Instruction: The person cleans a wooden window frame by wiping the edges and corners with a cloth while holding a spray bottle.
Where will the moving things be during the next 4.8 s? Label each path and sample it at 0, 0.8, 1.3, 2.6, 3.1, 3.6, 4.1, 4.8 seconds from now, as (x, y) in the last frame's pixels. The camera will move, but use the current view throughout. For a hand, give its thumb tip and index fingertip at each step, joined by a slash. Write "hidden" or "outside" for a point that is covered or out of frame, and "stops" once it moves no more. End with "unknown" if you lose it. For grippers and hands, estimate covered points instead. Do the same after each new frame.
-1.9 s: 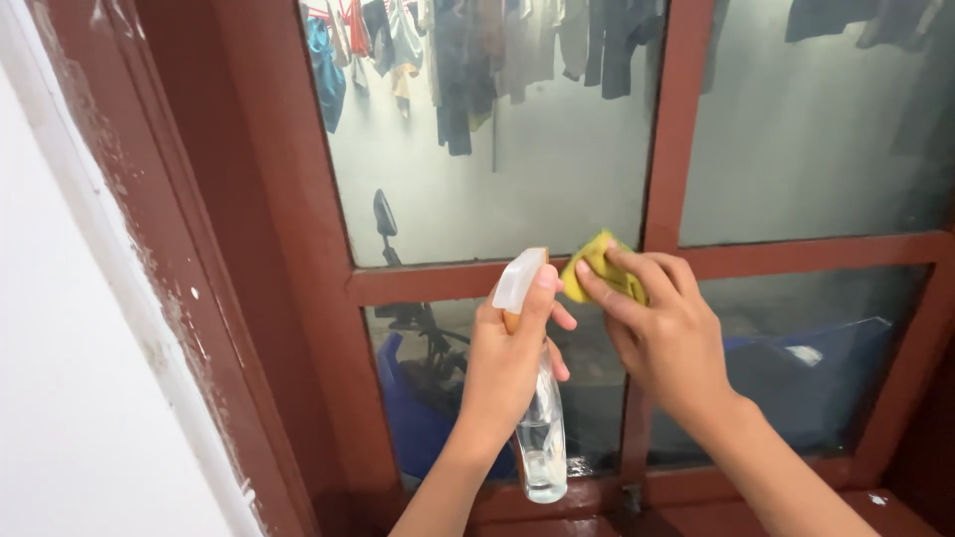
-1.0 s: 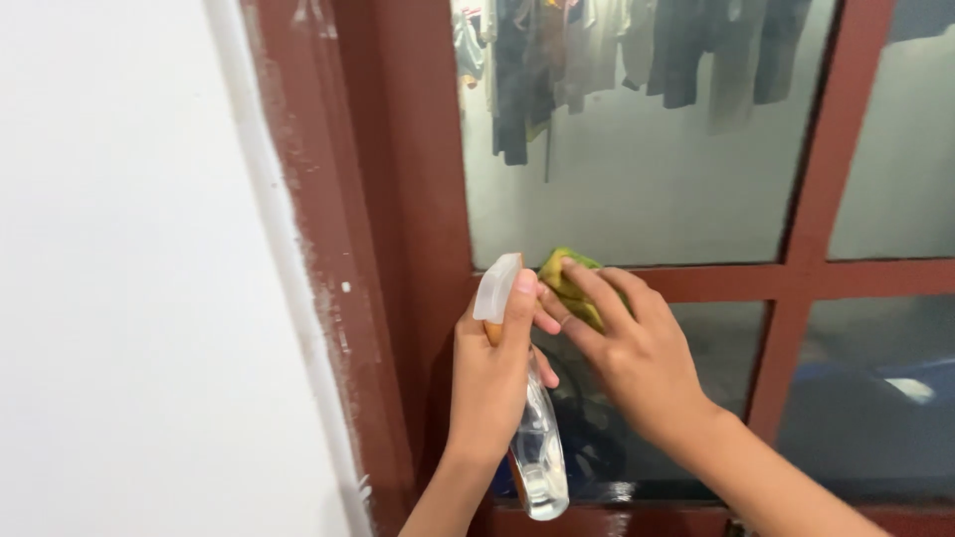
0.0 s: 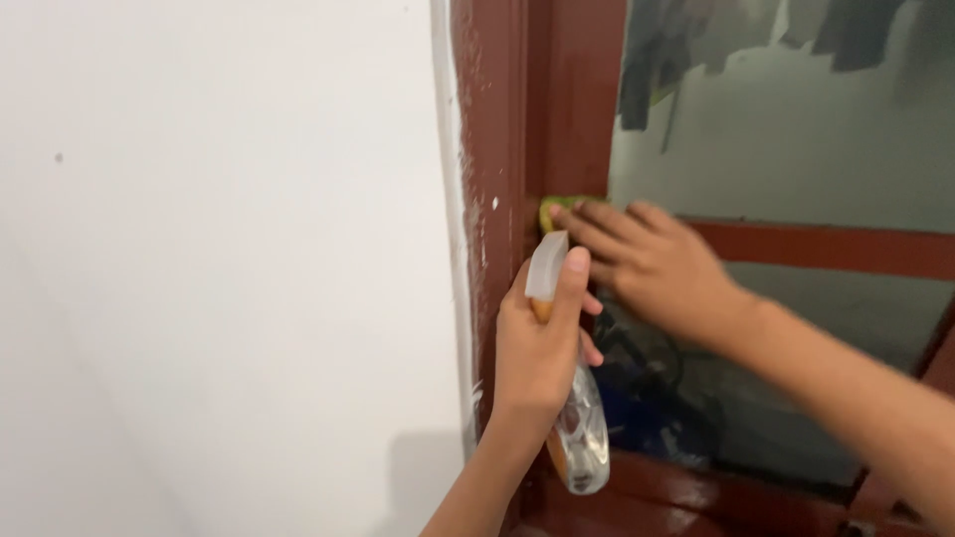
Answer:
clear spray bottle with white and orange nozzle: (573, 368) (531, 386) (482, 395) (428, 429) (417, 454) (403, 463) (400, 466) (415, 525)
yellow and green sponge cloth: (567, 215) (523, 126) (440, 99) (423, 240) (416, 263) (410, 275) (415, 326) (449, 433)
left hand: (579, 251)/(583, 254) (543, 269)/(552, 286) (461, 275)/(482, 286) (419, 328)/(410, 301) (405, 363)/(394, 331) (389, 370)/(386, 342) (404, 374)/(408, 381) (421, 435)/(425, 438)
right hand: (612, 257)/(575, 233) (558, 146)/(515, 128) (478, 132)/(434, 104) (439, 299)/(421, 239) (428, 295)/(416, 266) (416, 309)/(411, 280) (427, 357)/(425, 330) (446, 446)/(450, 422)

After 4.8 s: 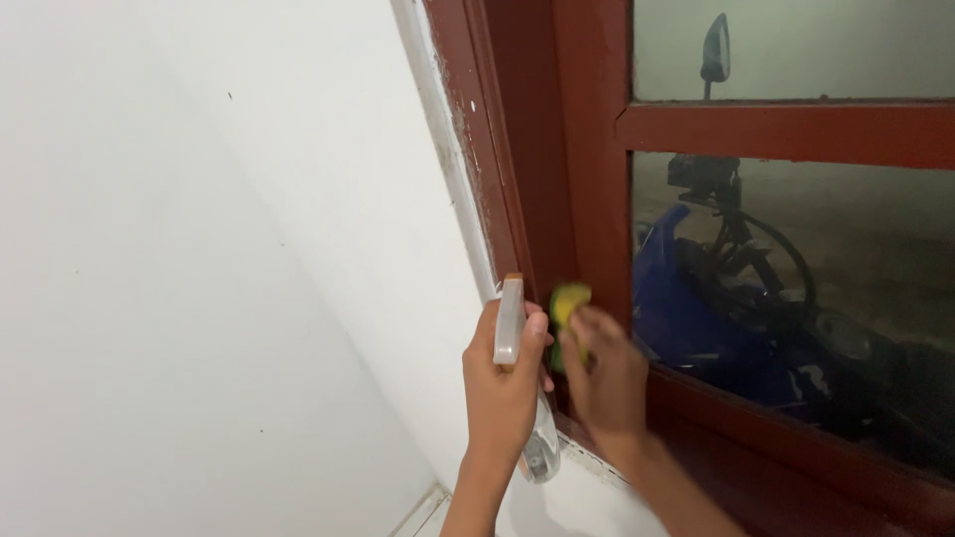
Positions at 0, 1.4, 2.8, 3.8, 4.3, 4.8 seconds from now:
clear spray bottle with white and orange nozzle: (528, 385) (519, 410) (489, 443) (497, 453) (512, 468) (503, 492)
yellow and green sponge cloth: (569, 316) (559, 318) (549, 369) (553, 417) (602, 402) (558, 433)
left hand: (539, 312)/(544, 316) (531, 343)/(535, 349) (509, 379)/(522, 384) (513, 391)/(526, 397) (524, 399)/(538, 410) (514, 417)/(529, 431)
right hand: (564, 327)/(571, 307) (556, 334)/(564, 314) (546, 390)/(558, 367) (558, 425)/(557, 399) (596, 437)/(595, 402) (565, 482)/(545, 437)

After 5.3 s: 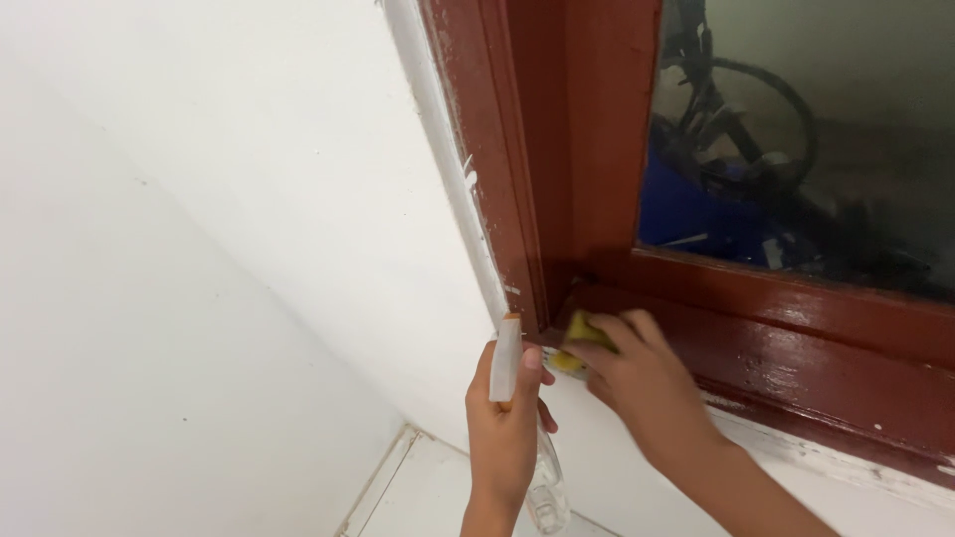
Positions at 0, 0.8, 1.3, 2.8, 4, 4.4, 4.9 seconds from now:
clear spray bottle with white and orange nozzle: (530, 428) (566, 414) (586, 392) (678, 442) (765, 462) (773, 446) (723, 432)
yellow and green sponge cloth: (579, 339) (615, 314) (609, 304) (744, 392) (827, 392) (730, 299) (826, 334)
left hand: (530, 343)/(546, 355) (589, 332)/(590, 347) (606, 316)/(608, 326) (704, 358)/(701, 370) (814, 385)/(799, 401) (790, 361)/(794, 363) (727, 335)/(734, 347)
right hand: (592, 384)/(568, 344) (630, 347)/(622, 308) (627, 342)/(607, 311) (764, 447)/(751, 387) (832, 447)/(834, 389) (769, 370)/(775, 350) (864, 396)/(817, 352)

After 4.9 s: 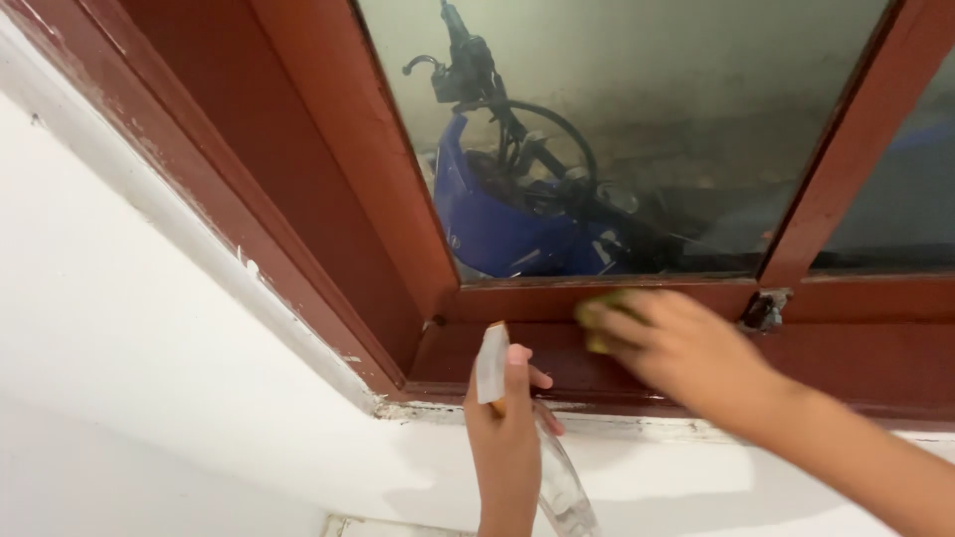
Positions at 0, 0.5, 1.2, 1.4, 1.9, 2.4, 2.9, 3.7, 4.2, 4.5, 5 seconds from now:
clear spray bottle with white and orange nozzle: (534, 436) (518, 437) (630, 459) (661, 458) (805, 449) outside outside outside outside outside outside
yellow and green sponge cloth: (603, 319) (522, 312) (738, 336) (814, 352) (943, 312) outside outside outside outside outside outside
left hand: (513, 347)/(534, 352) (501, 351)/(511, 340) (646, 368)/(652, 380) (689, 369)/(688, 383) (831, 353)/(821, 367) outside outside outside outside outside outside
right hand: (640, 363)/(601, 336) (578, 345)/(532, 319) (767, 387)/(722, 332) (855, 400)/(821, 344) outside outside outside outside outside outside outside

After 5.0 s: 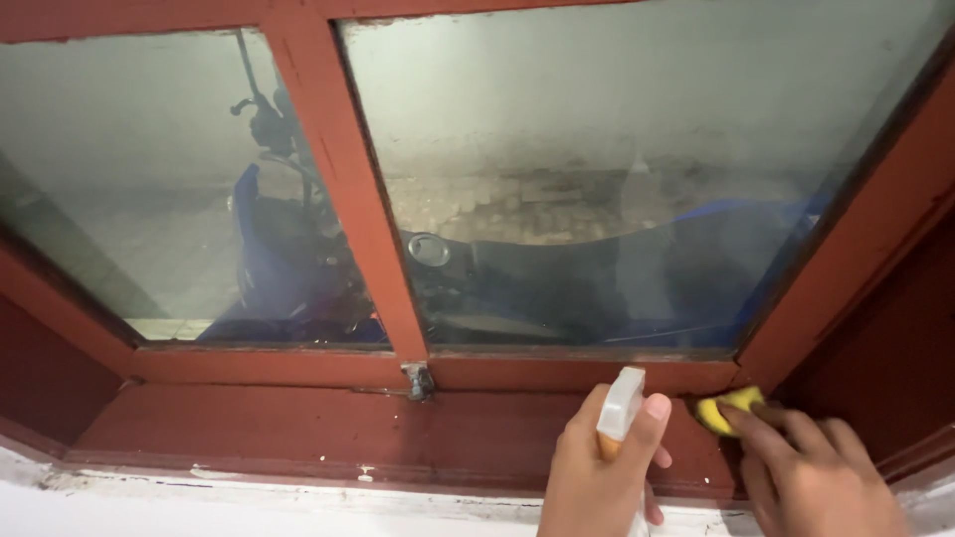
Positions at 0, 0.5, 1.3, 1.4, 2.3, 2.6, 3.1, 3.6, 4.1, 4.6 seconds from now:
clear spray bottle with white and orange nozzle: (621, 465) (618, 461) (516, 405) (504, 403) (495, 380) (504, 382) (512, 375) (526, 368) (526, 368) (515, 363)
yellow and green sponge cloth: (730, 410) (731, 418) (719, 388) (718, 389) (721, 363) (674, 393) (794, 258) (766, 320) (716, 323) (698, 355)
left hand: (659, 397)/(659, 403) (669, 383)/(671, 389) (582, 342)/(605, 376) (567, 337)/(593, 382) (561, 312)/(584, 363) (569, 316)/(577, 370) (573, 301)/(590, 356) (591, 300)/(606, 361) (595, 293)/(614, 357) (580, 289)/(600, 354)
right hand: (759, 465)/(738, 418) (756, 476)/(747, 427) (738, 467)/(708, 392) (738, 463)/(700, 381) (720, 417)/(713, 375) (667, 421)/(677, 397) (751, 289)/(751, 239) (725, 345)/(774, 303) (675, 350)/(716, 313) (668, 371)/(721, 346)

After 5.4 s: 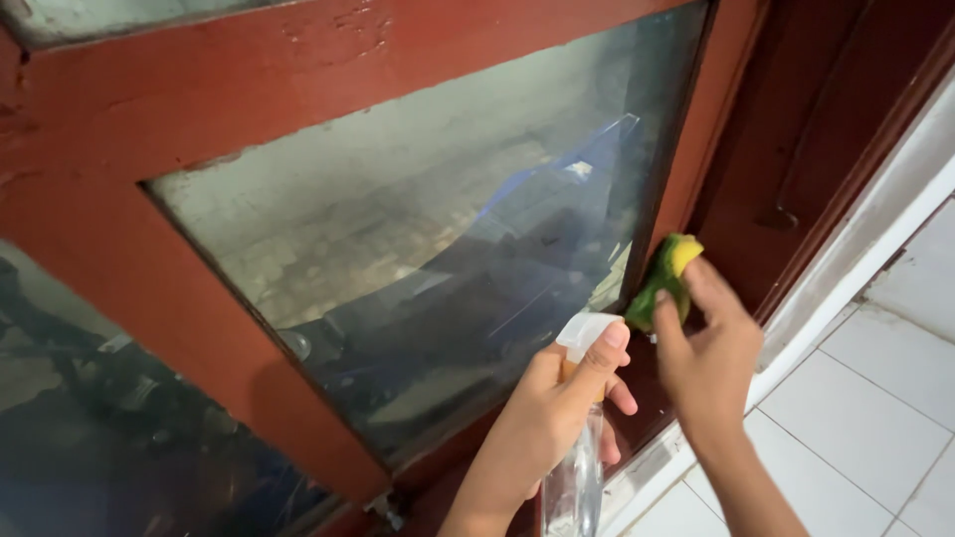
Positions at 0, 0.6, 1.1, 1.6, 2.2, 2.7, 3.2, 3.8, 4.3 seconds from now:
clear spray bottle with white and orange nozzle: (579, 427) (566, 439) (565, 439) (560, 442) (560, 462) (555, 493) (560, 523) (555, 514) (535, 520)
yellow and green sponge cloth: (667, 277) (650, 328) (640, 354) (624, 376) (652, 389) (641, 394) (623, 399) (618, 437) (610, 436)
left hand: (613, 328)/(625, 365) (606, 346)/(608, 384) (608, 345)/(606, 388) (604, 344)/(610, 382) (601, 364)/(610, 398) (601, 385)/(614, 422) (599, 401)/(601, 424) (592, 409)/(598, 428) (567, 413)/(581, 425)
right hand: (665, 292)/(685, 251) (673, 365)/(647, 332) (668, 390)/(643, 359) (650, 412)/(623, 380) (681, 416)/(646, 392) (677, 422)/(639, 395) (650, 428)/(623, 406) (648, 466)/(612, 446) (643, 453)/(613, 442)

